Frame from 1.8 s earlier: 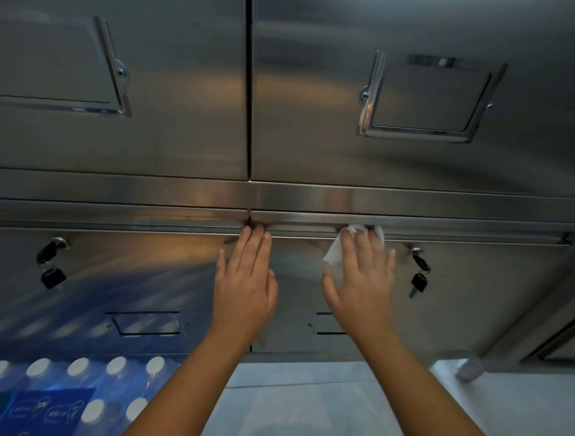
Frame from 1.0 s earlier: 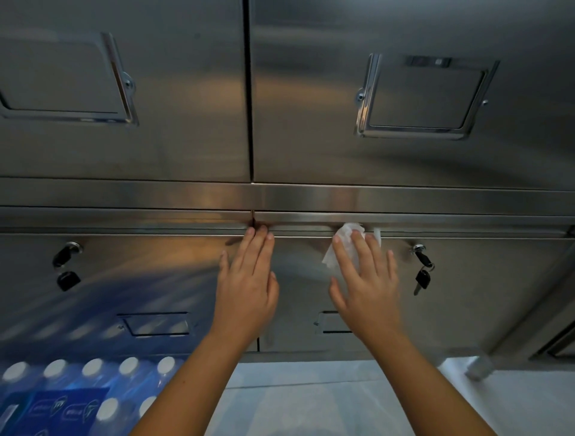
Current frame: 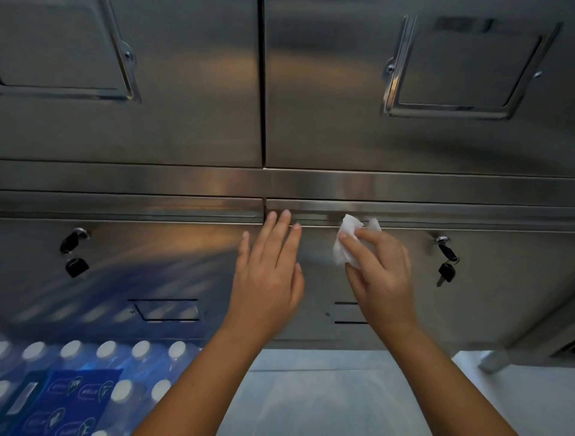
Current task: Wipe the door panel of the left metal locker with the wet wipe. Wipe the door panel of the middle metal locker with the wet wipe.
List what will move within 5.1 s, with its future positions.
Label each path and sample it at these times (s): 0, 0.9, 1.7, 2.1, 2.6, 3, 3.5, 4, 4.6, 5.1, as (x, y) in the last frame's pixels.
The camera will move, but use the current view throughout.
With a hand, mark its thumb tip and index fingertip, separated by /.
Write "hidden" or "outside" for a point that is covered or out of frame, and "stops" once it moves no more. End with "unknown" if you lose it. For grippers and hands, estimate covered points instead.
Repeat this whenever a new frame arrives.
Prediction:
white wet wipe: (354, 240) outside hidden hidden hidden hidden hidden hidden hidden hidden
left hand: (293, 260)/(293, 224) outside unknown
right hand: (350, 249)/(347, 228) outside unknown

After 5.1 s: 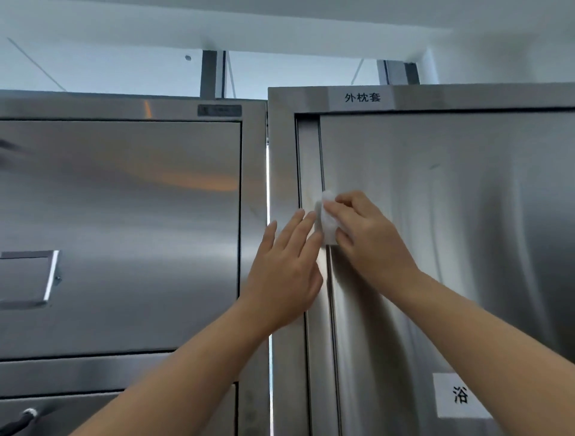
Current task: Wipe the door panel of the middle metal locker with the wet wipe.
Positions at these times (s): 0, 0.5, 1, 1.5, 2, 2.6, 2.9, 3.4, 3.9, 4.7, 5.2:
white wet wipe: (331, 218) (327, 203) (328, 178) (327, 160) (333, 143) (335, 145) (335, 146) (337, 148) (326, 144) (328, 163) (324, 154)
left hand: (309, 260)/(312, 236) (304, 232)/(304, 189) (303, 231)/(296, 187) stops
right hand: (336, 218)/(328, 205) (320, 227)/(315, 195) (319, 210)/(321, 173) (318, 189)/(322, 156) (315, 176)/(330, 133) (314, 178)/(325, 126) (311, 177)/(322, 126) (310, 178)/(320, 131) (304, 179)/(305, 137) (305, 197)/(311, 163) (305, 185)/(305, 143)

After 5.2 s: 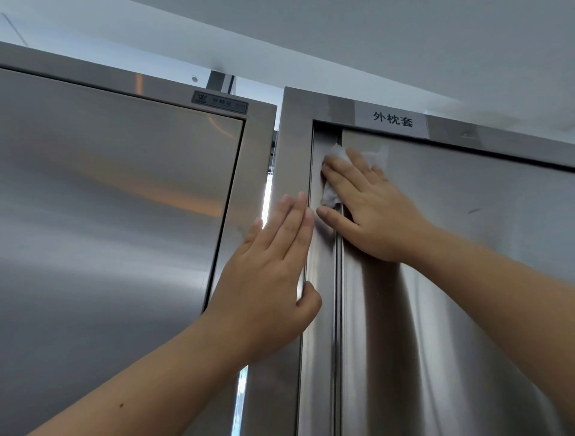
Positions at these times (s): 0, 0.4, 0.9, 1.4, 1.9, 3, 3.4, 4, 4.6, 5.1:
white wet wipe: (347, 173) (350, 152) (349, 170) (350, 215) (351, 279) (348, 326) (351, 385) (349, 342) outside outside
left hand: (306, 273)/(306, 206) (306, 275)/(304, 208) (308, 274)/(304, 208) (305, 291)/(296, 220) (302, 343)/(294, 264) (297, 425)/(292, 327) (297, 424)/(293, 326) (298, 428)/(292, 332) outside/(286, 386) outside
right hand: (319, 207)/(320, 159) (316, 175)/(322, 137) (317, 197)/(320, 154) (317, 256)/(321, 209) (316, 329)/(320, 264) (322, 387)/(319, 310) outside/(314, 359) (317, 415)/(319, 324) outside/(315, 427) outside

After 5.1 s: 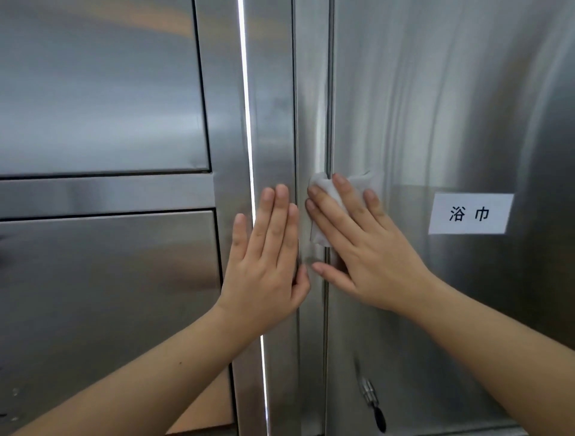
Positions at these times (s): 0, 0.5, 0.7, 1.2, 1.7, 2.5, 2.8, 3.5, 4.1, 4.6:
white wet wipe: (341, 206) (340, 275) (341, 295) (340, 295) (343, 254) (342, 304) (343, 217) (341, 309) (340, 352) (337, 395)
left hand: (301, 252)/(288, 198) (299, 287)/(286, 241) (301, 300)/(287, 254) (299, 304)/(287, 256) (297, 304)/(285, 255) (299, 306)/(287, 258) (297, 307)/(289, 257) (303, 324)/(287, 281) (304, 340)/(288, 300) (302, 341)/(287, 302)
right hand: (310, 251)/(314, 193) (315, 319)/(312, 265) (313, 337)/(311, 283) (317, 328)/(312, 281) (312, 290)/(314, 240) (321, 337)/(311, 290) (318, 248)/(314, 201) (309, 351)/(315, 297) (307, 392)/(313, 342) (295, 435)/(315, 384)

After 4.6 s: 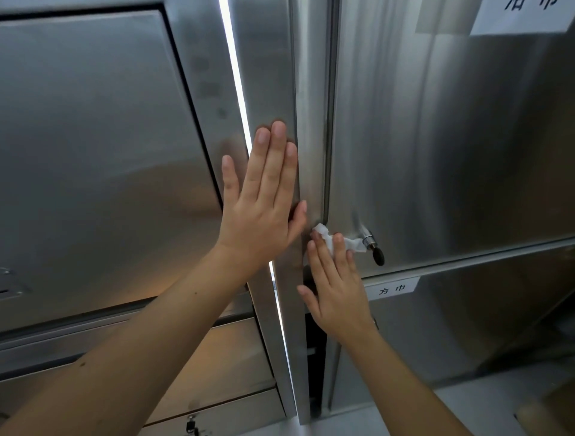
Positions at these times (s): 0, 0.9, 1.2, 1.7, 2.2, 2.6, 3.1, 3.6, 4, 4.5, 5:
white wet wipe: (337, 242) (334, 247) (334, 268) (330, 289) (331, 278) (335, 215) (350, 55) outside outside hidden hidden
left hand: (303, 193)/(285, 141) (300, 195)/(287, 144) (299, 195)/(287, 146) (300, 195)/(287, 145) (300, 196)/(288, 146) (286, 187)/(288, 134) (266, 13)/outside outside unknown
right hand: (299, 276)/(316, 236) (302, 275)/(315, 237) (301, 295)/(313, 258) (304, 313)/(316, 279) (303, 301)/(314, 263) (294, 244)/(313, 200) (292, 99)/(314, 27) outside outside unknown

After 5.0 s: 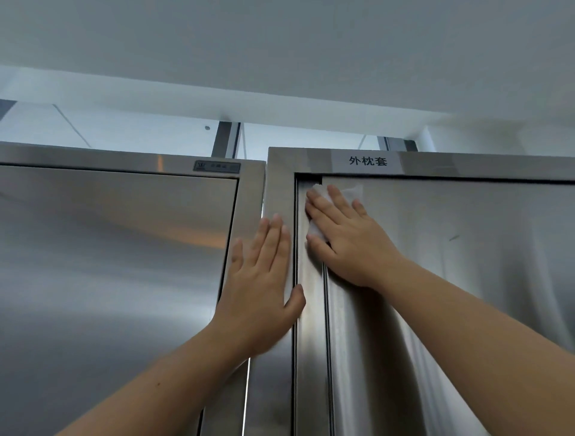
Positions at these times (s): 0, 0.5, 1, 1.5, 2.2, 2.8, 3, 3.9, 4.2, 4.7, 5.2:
white wet wipe: (332, 209) (333, 204) (304, 184) (314, 193) (314, 199) (310, 190) (313, 192) (316, 229) (318, 228) (318, 259) (320, 307)
left hand: (300, 281)/(284, 220) (298, 283)/(283, 223) (296, 282)/(284, 226) (297, 281)/(287, 222) (298, 292)/(289, 230) (297, 292)/(286, 231) (297, 298)/(285, 236) (262, 254)/(259, 206) (276, 260)/(273, 208) (279, 287)/(282, 230) (285, 325)/(280, 259)
right hand: (313, 234)/(302, 193) (317, 223)/(309, 186) (298, 206)/(295, 170) (272, 209)/(295, 183) (259, 228)/(294, 183) (264, 225)/(294, 178) (260, 226)/(292, 180) (263, 276)/(291, 209) (267, 272)/(292, 211) (258, 315)/(285, 243) (253, 375)/(290, 297)

